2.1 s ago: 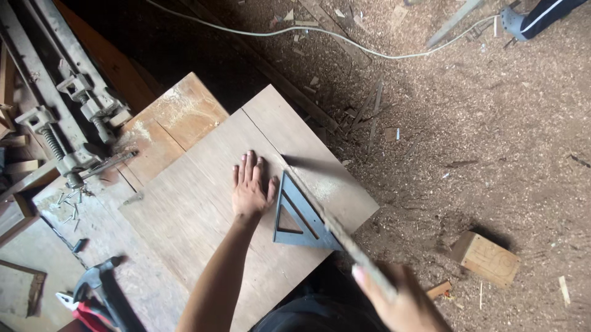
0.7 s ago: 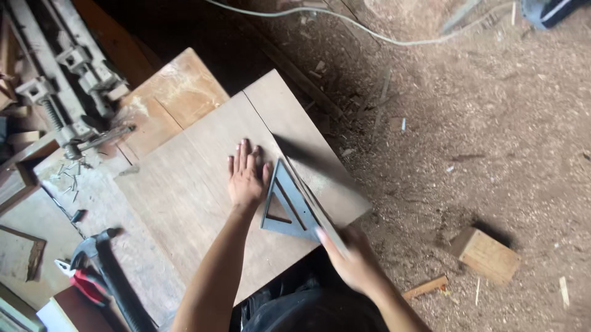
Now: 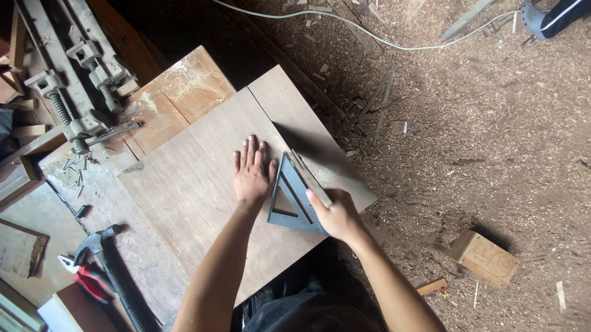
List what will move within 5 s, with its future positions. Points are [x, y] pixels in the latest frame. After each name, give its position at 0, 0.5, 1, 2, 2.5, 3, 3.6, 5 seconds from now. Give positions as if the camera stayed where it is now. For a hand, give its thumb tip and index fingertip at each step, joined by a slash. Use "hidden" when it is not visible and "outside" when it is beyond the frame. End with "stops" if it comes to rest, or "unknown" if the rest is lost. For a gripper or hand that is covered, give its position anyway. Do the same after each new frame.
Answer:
hand saw with wooden handle: [305, 172] [348, 233] [296, 152] [325, 205] [304, 168] [344, 232] [312, 184] [334, 192]
blue triangular speed square: [292, 201] [292, 201] [292, 201] [292, 201] [292, 201] [292, 201] [296, 206] [316, 209]
plywood sheet: [248, 188] [248, 188] [248, 188] [248, 188] [248, 188] [248, 188] [252, 190] [268, 188]
left hand: [274, 162]/[261, 142] [275, 160]/[262, 142] [273, 161]/[260, 140] [276, 160]/[263, 140] [275, 159]/[263, 140] [274, 157]/[261, 139] [283, 161]/[270, 140] [295, 165]/[285, 145]
right hand: [310, 195]/[319, 216] [377, 282]/[381, 298] [303, 175]/[314, 198] [340, 240]/[344, 258] [310, 189]/[316, 209] [370, 280]/[373, 293] [323, 210]/[330, 230] [338, 219]/[342, 237]

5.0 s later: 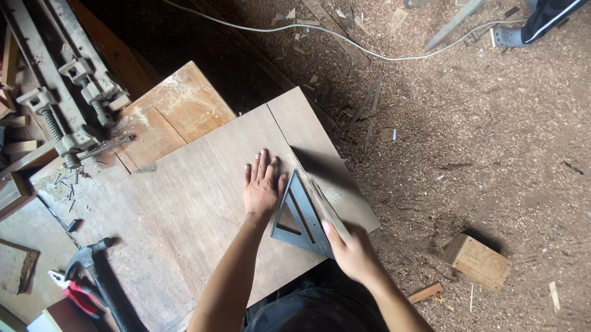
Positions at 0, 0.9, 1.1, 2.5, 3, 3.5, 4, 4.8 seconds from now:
hand saw with wooden handle: [321, 199] [344, 223] [345, 226] [307, 161] [350, 222] [319, 190] [319, 191] [317, 182]
right hand: [325, 225]/[330, 243] [361, 267]/[369, 285] [368, 271]/[365, 274] [314, 179]/[315, 175] [381, 268]/[380, 243] [333, 217]/[334, 208] [330, 215]/[332, 208] [328, 205]/[332, 209]

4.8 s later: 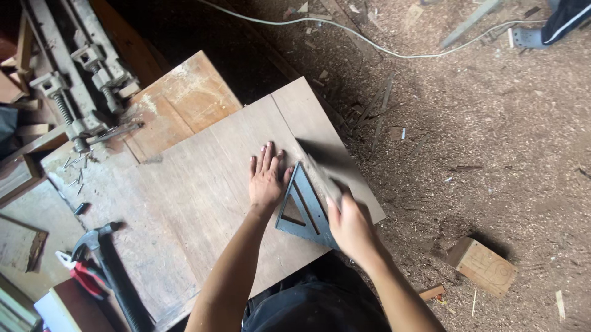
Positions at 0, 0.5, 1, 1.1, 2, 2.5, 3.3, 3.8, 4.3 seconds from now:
hand saw with wooden handle: [320, 176] [360, 235] [317, 181] [336, 213] [359, 244] [318, 161] [318, 168] [342, 218] [328, 183]
right hand: [330, 200]/[334, 205] [396, 289]/[400, 262] [325, 207]/[327, 203] [353, 255]/[355, 232] [386, 299]/[388, 271] [321, 173]/[324, 170] [321, 184]/[325, 182] [354, 250]/[355, 228] [339, 212]/[343, 216]

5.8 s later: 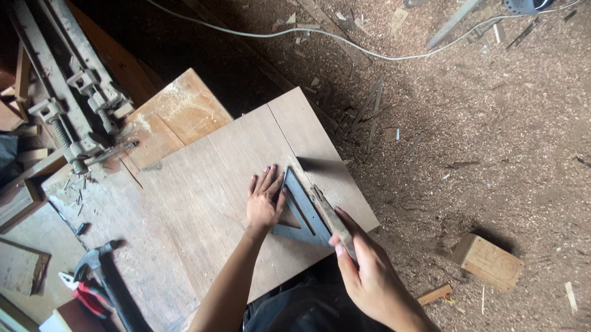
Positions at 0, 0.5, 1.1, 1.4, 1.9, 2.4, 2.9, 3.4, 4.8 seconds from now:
hand saw with wooden handle: [325, 208] [332, 203] [338, 201] [336, 206] [324, 212] [326, 215] [309, 193] [315, 217] [332, 213]
blue triangular speed square: [298, 212] [270, 208] [224, 200] stops
left hand: [285, 189]/[282, 173] [254, 181]/[254, 162] [295, 200]/[277, 177] [287, 184]/[269, 163] [283, 183]/[269, 161] [285, 181]/[269, 160] [285, 181]/[268, 159] [282, 176]/[265, 155] [282, 177]/[265, 157]
right hand: [338, 246]/[334, 238] [345, 240]/[341, 236] [356, 238]/[350, 235] [351, 241]/[350, 248] [329, 241]/[331, 211] [336, 253]/[336, 224] [316, 214]/[321, 215] [323, 248]/[325, 220] [349, 253]/[348, 236]

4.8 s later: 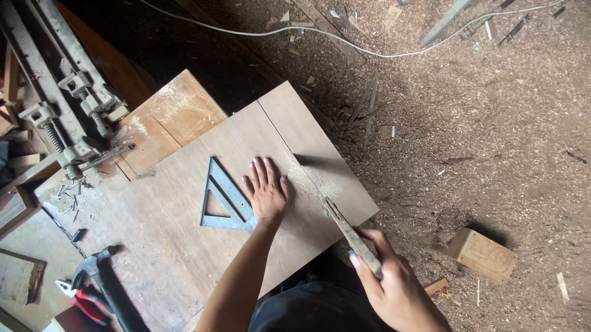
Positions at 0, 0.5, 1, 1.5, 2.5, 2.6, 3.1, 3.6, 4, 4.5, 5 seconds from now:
hand saw with wooden handle: [336, 216] [322, 194] [318, 196] [331, 208] [338, 211] [320, 189] [344, 232] [309, 174] [351, 229] [339, 213] [305, 197]
right hand: [354, 255]/[353, 239] [332, 221]/[333, 205] [327, 216]/[329, 207] [347, 244]/[343, 228] [353, 246]/[353, 234] [330, 212]/[332, 202] [364, 274]/[364, 262] [318, 192]/[318, 184] [375, 274]/[374, 256] [350, 242]/[348, 227] [316, 224]/[318, 220]

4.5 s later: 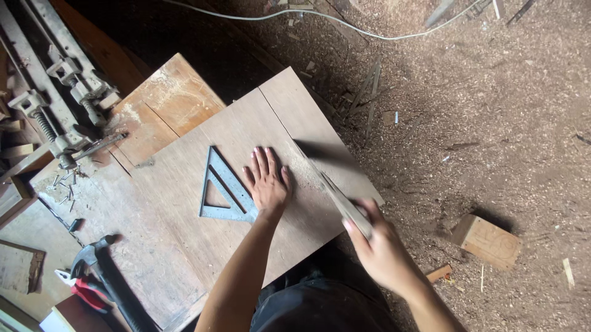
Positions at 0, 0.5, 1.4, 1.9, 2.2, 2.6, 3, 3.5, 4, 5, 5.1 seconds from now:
hand saw with wooden handle: [336, 195] [301, 178] [300, 157] [333, 199] [311, 167] [357, 222] [313, 168] [339, 203] [328, 172] [317, 156] [317, 157]
right hand: [348, 224]/[346, 209] [312, 206]/[315, 203] [303, 168]/[307, 153] [342, 226]/[343, 212] [318, 191]/[322, 178] [385, 268]/[380, 247] [319, 189]/[323, 178] [351, 235]/[350, 221] [343, 201]/[343, 199] [317, 167]/[327, 177] [322, 178]/[330, 187]

